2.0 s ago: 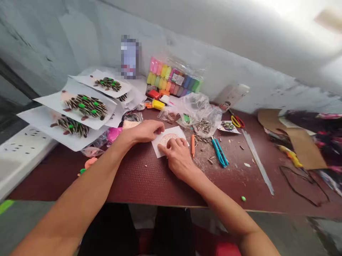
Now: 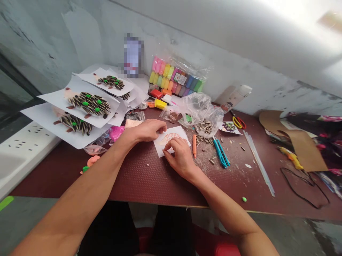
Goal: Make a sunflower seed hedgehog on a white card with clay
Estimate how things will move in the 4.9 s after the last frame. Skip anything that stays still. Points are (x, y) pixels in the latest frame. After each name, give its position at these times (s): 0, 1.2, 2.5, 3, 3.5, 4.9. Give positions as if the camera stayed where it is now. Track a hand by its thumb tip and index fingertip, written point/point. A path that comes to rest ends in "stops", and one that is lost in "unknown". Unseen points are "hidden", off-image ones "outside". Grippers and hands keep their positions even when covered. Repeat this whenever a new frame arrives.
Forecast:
right hand: (166, 149)/(165, 151) (168, 148)/(164, 147) (162, 148)/(160, 143) (166, 143)/(166, 138) (165, 144)/(164, 142) (171, 147)/(164, 145)

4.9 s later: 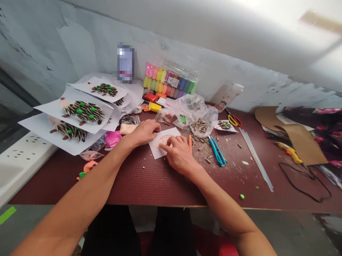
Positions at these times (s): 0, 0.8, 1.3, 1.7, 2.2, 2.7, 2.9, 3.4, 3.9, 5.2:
left hand: (156, 132)/(158, 133) (156, 132)/(159, 133) (157, 132)/(161, 134) (155, 133)/(161, 133) (152, 125)/(157, 125) (152, 126)/(157, 127) (149, 124)/(154, 125) (144, 125)/(150, 125) (143, 125)/(149, 121) (155, 133)/(160, 131)
right hand: (166, 149)/(159, 147) (177, 138)/(172, 129) (175, 135)/(169, 125) (173, 134)/(172, 134) (178, 133)/(178, 133) (179, 133)/(174, 133) (179, 133)/(175, 133) (172, 136)/(169, 135) (171, 134)/(169, 136) (160, 147)/(152, 143)

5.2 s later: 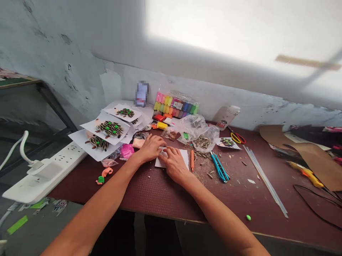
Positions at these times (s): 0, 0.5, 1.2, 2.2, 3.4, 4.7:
small packet of white clay: (168, 122) (168, 122) (168, 122) (167, 127) (167, 140) (164, 142)
left hand: (160, 147)/(165, 146) (160, 148)/(165, 147) (162, 143)/(164, 144) (160, 135)/(160, 123) (173, 145)/(170, 143) (170, 138)/(167, 142)
right hand: (164, 160)/(158, 156) (163, 161)/(159, 158) (169, 132)/(168, 131) (169, 132)/(163, 130) (174, 141)/(176, 146) (169, 143)/(169, 150)

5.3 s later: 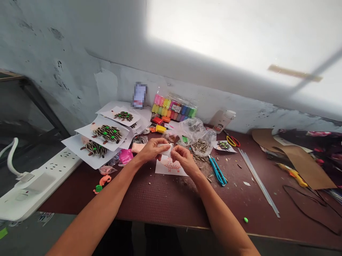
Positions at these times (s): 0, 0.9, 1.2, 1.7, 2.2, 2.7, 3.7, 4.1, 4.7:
small packet of white clay: (166, 149) (166, 149) (168, 146) (170, 147) (171, 145) (171, 144) (170, 146) stops
left hand: (172, 146)/(168, 150) (172, 145)/(169, 151) (173, 147)/(171, 142) (174, 149)/(169, 150) (170, 148)/(169, 152) (170, 149)/(169, 153) (168, 151)/(166, 155) stops

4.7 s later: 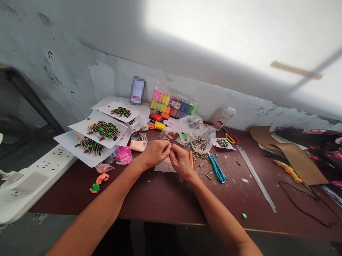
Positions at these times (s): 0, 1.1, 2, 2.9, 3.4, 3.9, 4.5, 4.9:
small packet of white clay: (169, 145) (168, 145) (168, 146) (169, 149) (161, 136) (155, 137) (149, 140) (149, 140)
small pinch of white clay: hidden hidden hidden hidden (184, 142) (178, 151) (172, 158) (174, 157)
left hand: (167, 148)/(166, 153) (168, 148)/(172, 143) (167, 148)/(169, 149) (167, 150)/(166, 153) (156, 138)/(162, 135) (155, 140)/(161, 135) (161, 152)/(165, 153) (161, 151)/(165, 153)
right hand: (171, 151)/(173, 157) (173, 147)/(176, 148) (170, 149)/(170, 144) (171, 152)/(170, 152) (183, 142)/(182, 145) (179, 152)/(178, 151) (174, 160)/(170, 157) (175, 157)/(171, 156)

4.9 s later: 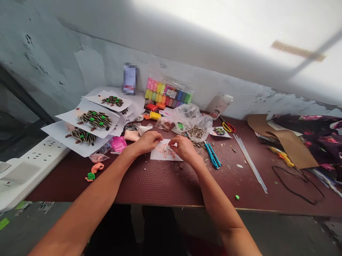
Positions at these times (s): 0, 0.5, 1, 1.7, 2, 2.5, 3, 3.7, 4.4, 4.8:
small pinch of white clay: (170, 146) (166, 148) (164, 148) (163, 149) (162, 152) (162, 152) (163, 150) stops
right hand: (172, 146)/(167, 145) (175, 150)/(167, 150) (174, 152)/(164, 148) (172, 152)/(162, 150) (170, 153)/(162, 155) (168, 155)/(162, 156) (168, 152)/(162, 152) (168, 153)/(161, 153) (168, 154)/(161, 154) (168, 152)/(162, 151)

